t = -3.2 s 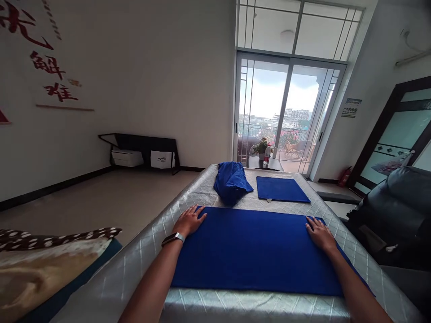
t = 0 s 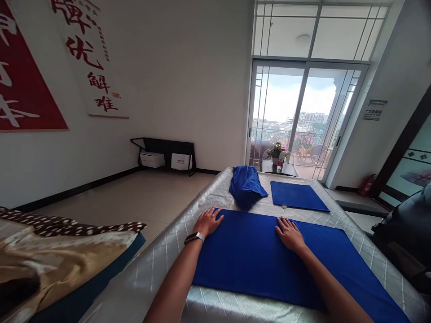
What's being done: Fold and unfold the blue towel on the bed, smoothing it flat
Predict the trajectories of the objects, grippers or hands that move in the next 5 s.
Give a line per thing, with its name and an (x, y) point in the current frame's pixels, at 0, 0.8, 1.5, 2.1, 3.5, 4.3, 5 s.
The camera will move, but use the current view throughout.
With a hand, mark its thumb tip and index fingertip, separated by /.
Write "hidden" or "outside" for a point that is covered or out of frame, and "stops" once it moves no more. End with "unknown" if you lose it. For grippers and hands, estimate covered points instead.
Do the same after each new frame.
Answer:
left hand: (223, 216)/(221, 210) (222, 215)/(221, 207) (278, 230)/(278, 223) (280, 229)/(276, 220) (223, 230)/(223, 226) (279, 243)/(276, 231) (203, 231)/(202, 222)
right hand: (276, 228)/(278, 218) (327, 237)/(328, 228) (276, 234)/(274, 222) (275, 233)/(273, 220) (330, 252)/(327, 236) (278, 244)/(276, 231) (353, 257)/(354, 247)

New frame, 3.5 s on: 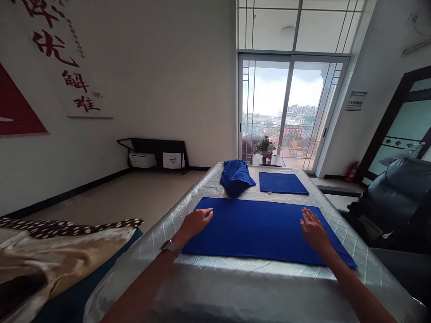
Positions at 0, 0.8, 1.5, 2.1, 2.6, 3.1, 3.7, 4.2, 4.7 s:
left hand: (213, 213)/(213, 210) (261, 220)/(261, 212) (196, 217)/(195, 210) (254, 211)/(257, 203) (229, 207)/(229, 201) (205, 205)/(201, 199) (258, 232)/(259, 221) (196, 234)/(196, 222) (198, 235)/(194, 222)
right hand: (301, 222)/(301, 211) (261, 221)/(261, 212) (323, 227)/(325, 220) (262, 211)/(262, 203) (280, 210)/(280, 205) (304, 214)/(307, 209) (257, 233)/(258, 221) (316, 245)/(317, 235) (322, 240)/(321, 229)

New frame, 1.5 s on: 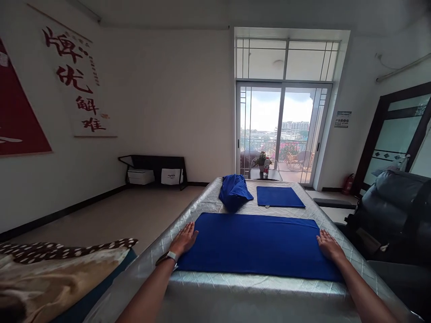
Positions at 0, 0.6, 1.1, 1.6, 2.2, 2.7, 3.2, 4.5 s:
left hand: (195, 232)/(194, 224) (252, 224)/(254, 216) (228, 221)/(227, 215) (203, 220)/(200, 214) (256, 246)/(257, 234) (195, 249)/(194, 237) (197, 250)/(193, 237) (190, 253)/(191, 243)
right hand: (319, 238)/(321, 232) (259, 224)/(259, 216) (276, 223)/(277, 217) (301, 226)/(303, 221) (255, 246)/(256, 234) (312, 257)/(314, 247) (317, 251)/(317, 240) (328, 261)/(325, 250)

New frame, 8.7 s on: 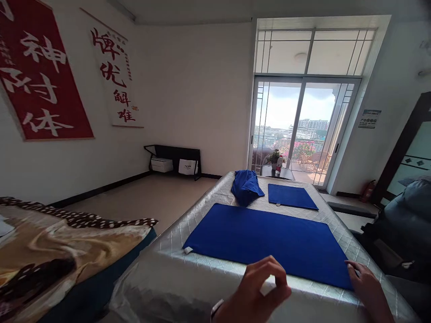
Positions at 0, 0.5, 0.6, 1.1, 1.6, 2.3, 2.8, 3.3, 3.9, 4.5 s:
right hand: (348, 267)/(344, 264) (338, 267)/(337, 257) (336, 268)/(335, 258) (335, 271)/(331, 262) (332, 266)/(330, 255) (269, 242)/(271, 232) (325, 261)/(327, 254) (313, 247)/(313, 238) (269, 230)/(273, 222) unknown

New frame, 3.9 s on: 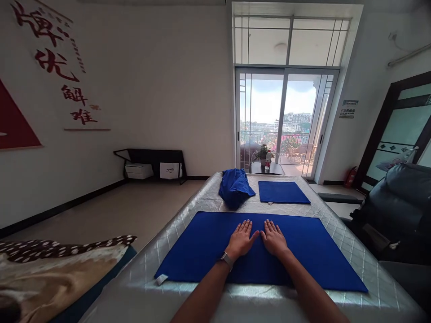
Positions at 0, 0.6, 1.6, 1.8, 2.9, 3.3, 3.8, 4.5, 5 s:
left hand: (256, 234)/(251, 224) (196, 230)/(188, 223) (206, 218)/(204, 211) (201, 218)/(202, 212) (201, 219)/(202, 211) (201, 218)/(202, 211) (201, 218)/(200, 211) (255, 222)/(258, 214) (228, 219)/(230, 213)

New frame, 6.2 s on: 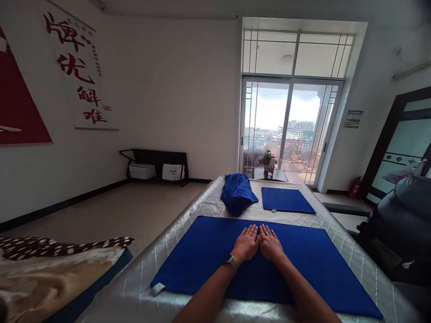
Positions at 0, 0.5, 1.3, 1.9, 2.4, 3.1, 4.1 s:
left hand: (261, 237)/(261, 227) (228, 234)/(229, 226) (204, 229)/(198, 221) (259, 231)/(260, 222) (203, 223)/(202, 216) (238, 228)/(239, 218) (197, 239)/(198, 229)
right hand: (259, 237)/(259, 227) (301, 239)/(304, 230) (323, 242)/(322, 233) (259, 231)/(259, 222) (321, 237)/(322, 230) (277, 235)/(278, 224) (318, 249)/(321, 243)

